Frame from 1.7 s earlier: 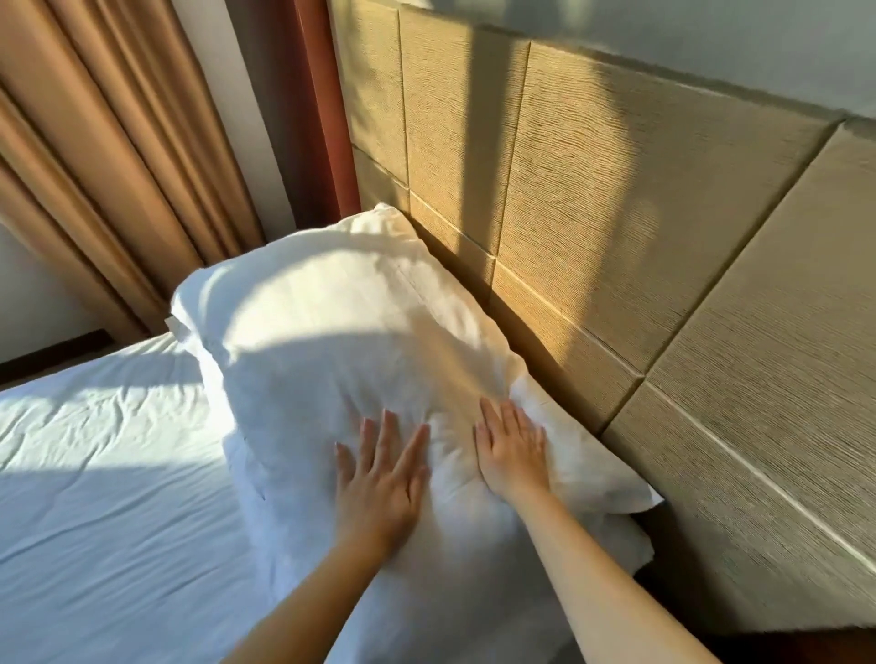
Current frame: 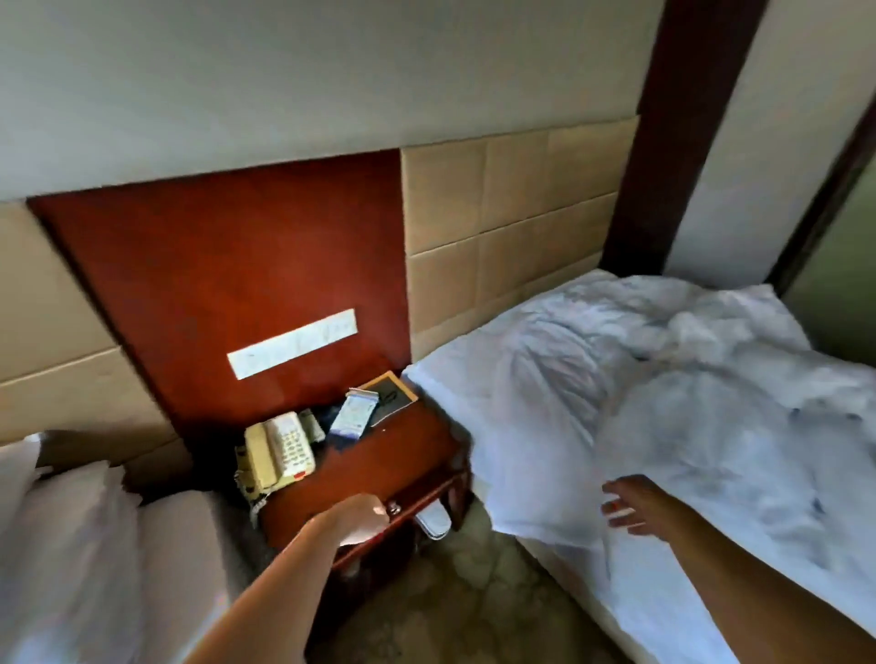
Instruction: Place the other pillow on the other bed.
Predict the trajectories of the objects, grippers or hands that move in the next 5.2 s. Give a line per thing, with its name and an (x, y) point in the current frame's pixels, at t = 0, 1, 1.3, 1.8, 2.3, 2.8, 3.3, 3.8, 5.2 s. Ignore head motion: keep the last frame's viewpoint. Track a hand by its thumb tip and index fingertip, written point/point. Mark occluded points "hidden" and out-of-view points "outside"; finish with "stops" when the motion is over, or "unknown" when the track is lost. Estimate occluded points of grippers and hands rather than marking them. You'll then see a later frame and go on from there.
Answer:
left hand: (389, 518)/(386, 515) outside outside outside outside outside outside outside outside

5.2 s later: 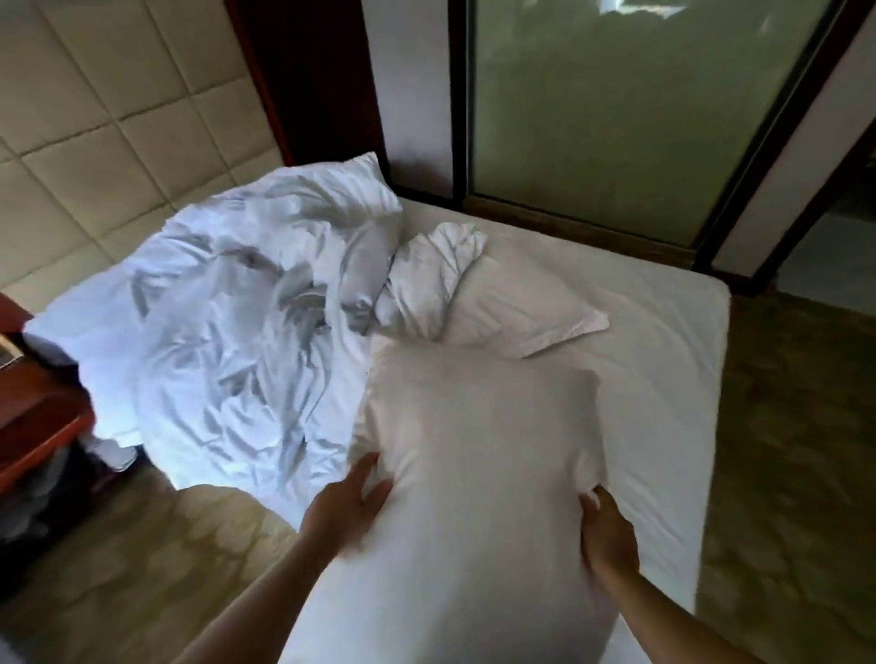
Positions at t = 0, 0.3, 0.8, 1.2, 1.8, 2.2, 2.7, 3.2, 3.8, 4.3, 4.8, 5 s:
white pillow: (472, 513) (246, 628) outside hidden hidden hidden hidden hidden hidden hidden hidden hidden
white pillow: (513, 304) (513, 304) (513, 304) (513, 304) (513, 304) (513, 304) (513, 304) (513, 304) (513, 304) (498, 313) (496, 312) (522, 341)
left hand: (387, 476)/(373, 450) outside unknown
right hand: (585, 493)/(587, 485) (357, 570)/(355, 553) outside unknown

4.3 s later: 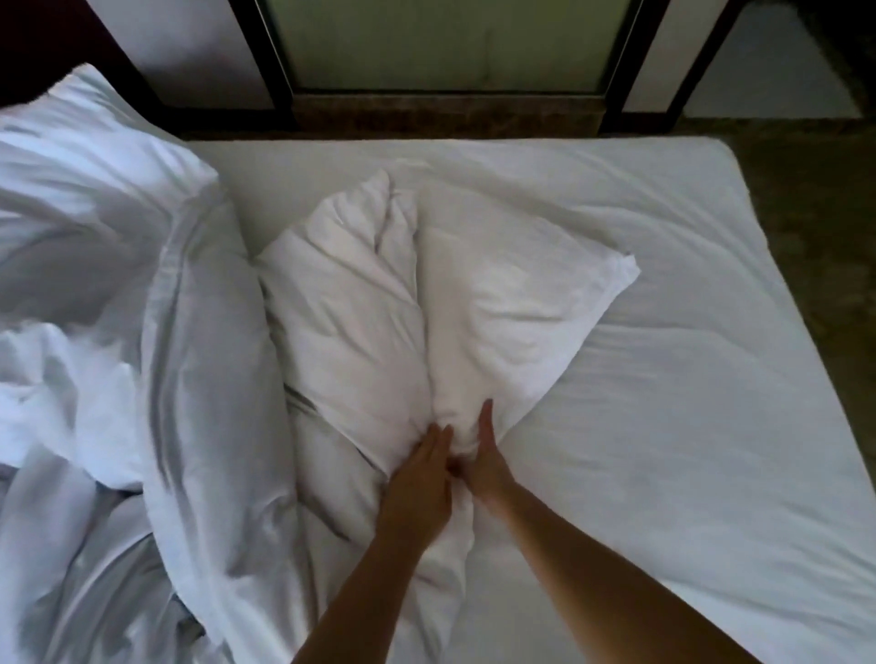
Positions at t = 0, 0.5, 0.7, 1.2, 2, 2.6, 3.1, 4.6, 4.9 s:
white pillow: (500, 329) (515, 347) (589, 390) (744, 492) (705, 455) (828, 573) outside hidden hidden
left hand: (451, 500)/(446, 443) (514, 463)/(514, 384) (625, 498)/(576, 395) (719, 501)/(646, 432) (662, 454)/(602, 390) (794, 559)/(734, 484) unknown
right hand: (446, 460)/(486, 403) (515, 467)/(495, 467) (644, 485)/(614, 463) outside/(875, 520) (744, 455)/(801, 401) outside outside unknown

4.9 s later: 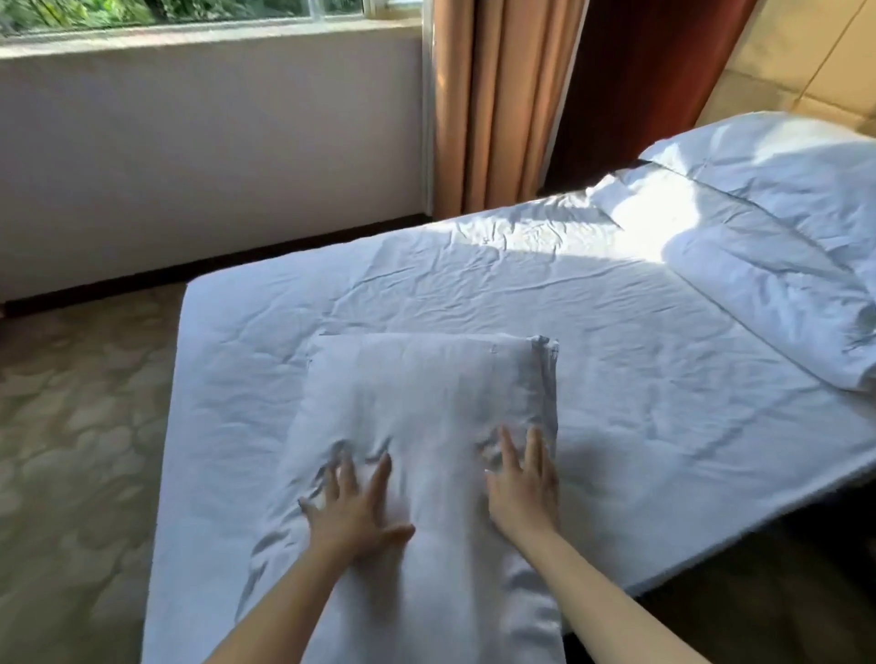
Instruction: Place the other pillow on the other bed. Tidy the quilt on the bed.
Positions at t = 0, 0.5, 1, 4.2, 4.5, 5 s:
white pillow: (418, 493) (409, 468) (407, 491) stops
left hand: (414, 511)/(381, 448) (417, 451)/(397, 412) (851, 641)/(844, 560) unknown
right hand: (487, 464)/(505, 421) (472, 482)/(485, 458) outside unknown

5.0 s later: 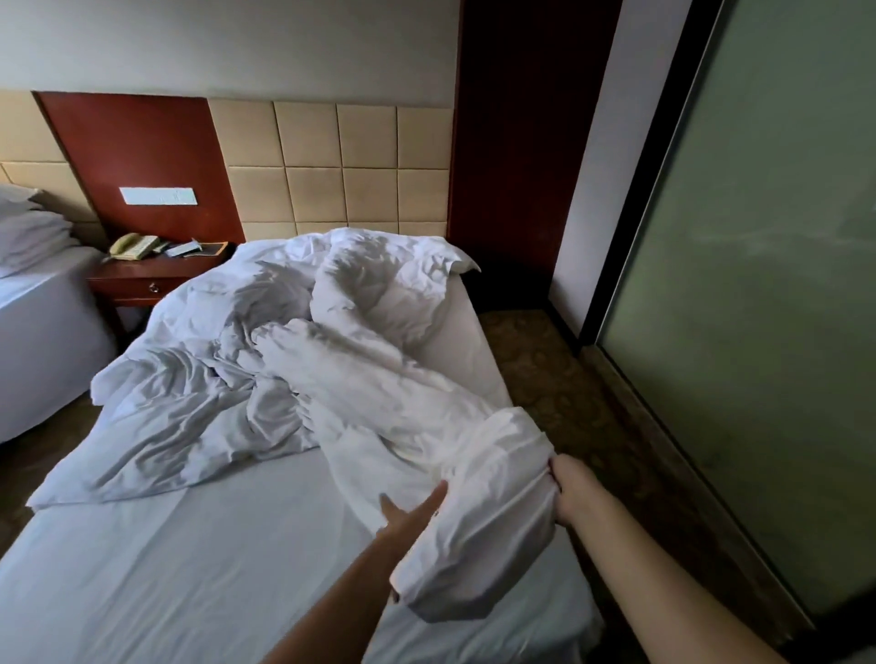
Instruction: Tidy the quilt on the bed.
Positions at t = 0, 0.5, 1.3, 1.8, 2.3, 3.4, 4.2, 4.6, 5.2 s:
crumpled white quilt: (296, 352) (425, 337) (514, 341) (290, 386) (290, 386) (311, 413) (359, 354) (259, 462) (259, 462)

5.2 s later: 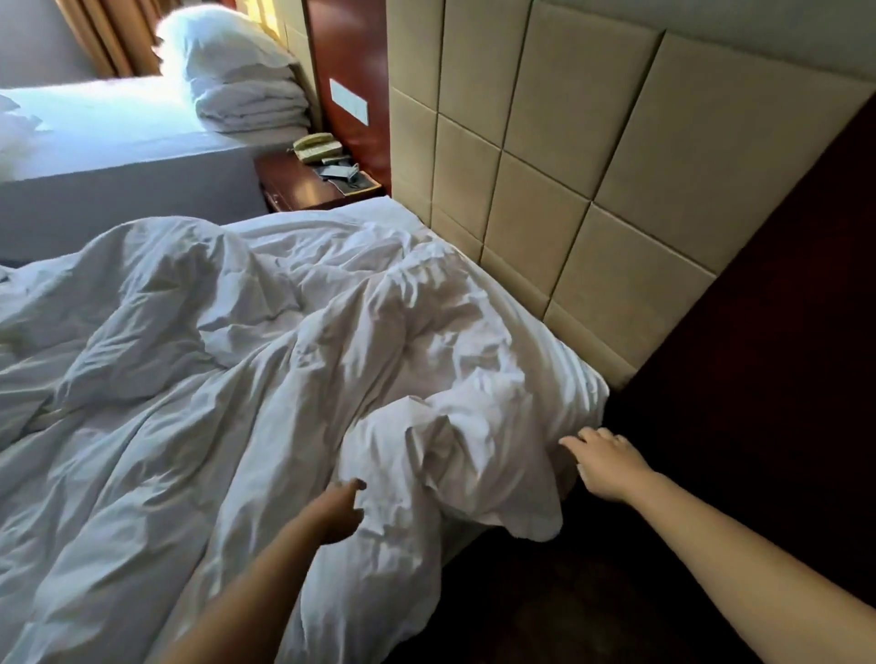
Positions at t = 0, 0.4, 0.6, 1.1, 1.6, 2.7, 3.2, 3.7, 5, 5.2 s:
crumpled white quilt: (260, 383) (260, 383) (260, 383) (319, 379) (309, 377) outside stops
left hand: (362, 505)/(362, 478) (441, 441)/(422, 392) (435, 434)/(407, 383) (456, 379)/(453, 374) (486, 382)/(475, 361) outside unknown
right hand: (577, 459)/(561, 432) (529, 420)/(524, 393) (511, 419)/(503, 379) (525, 327)/(511, 319) (545, 321)/(519, 300) (130, 430)/(103, 431) outside outside outside outside

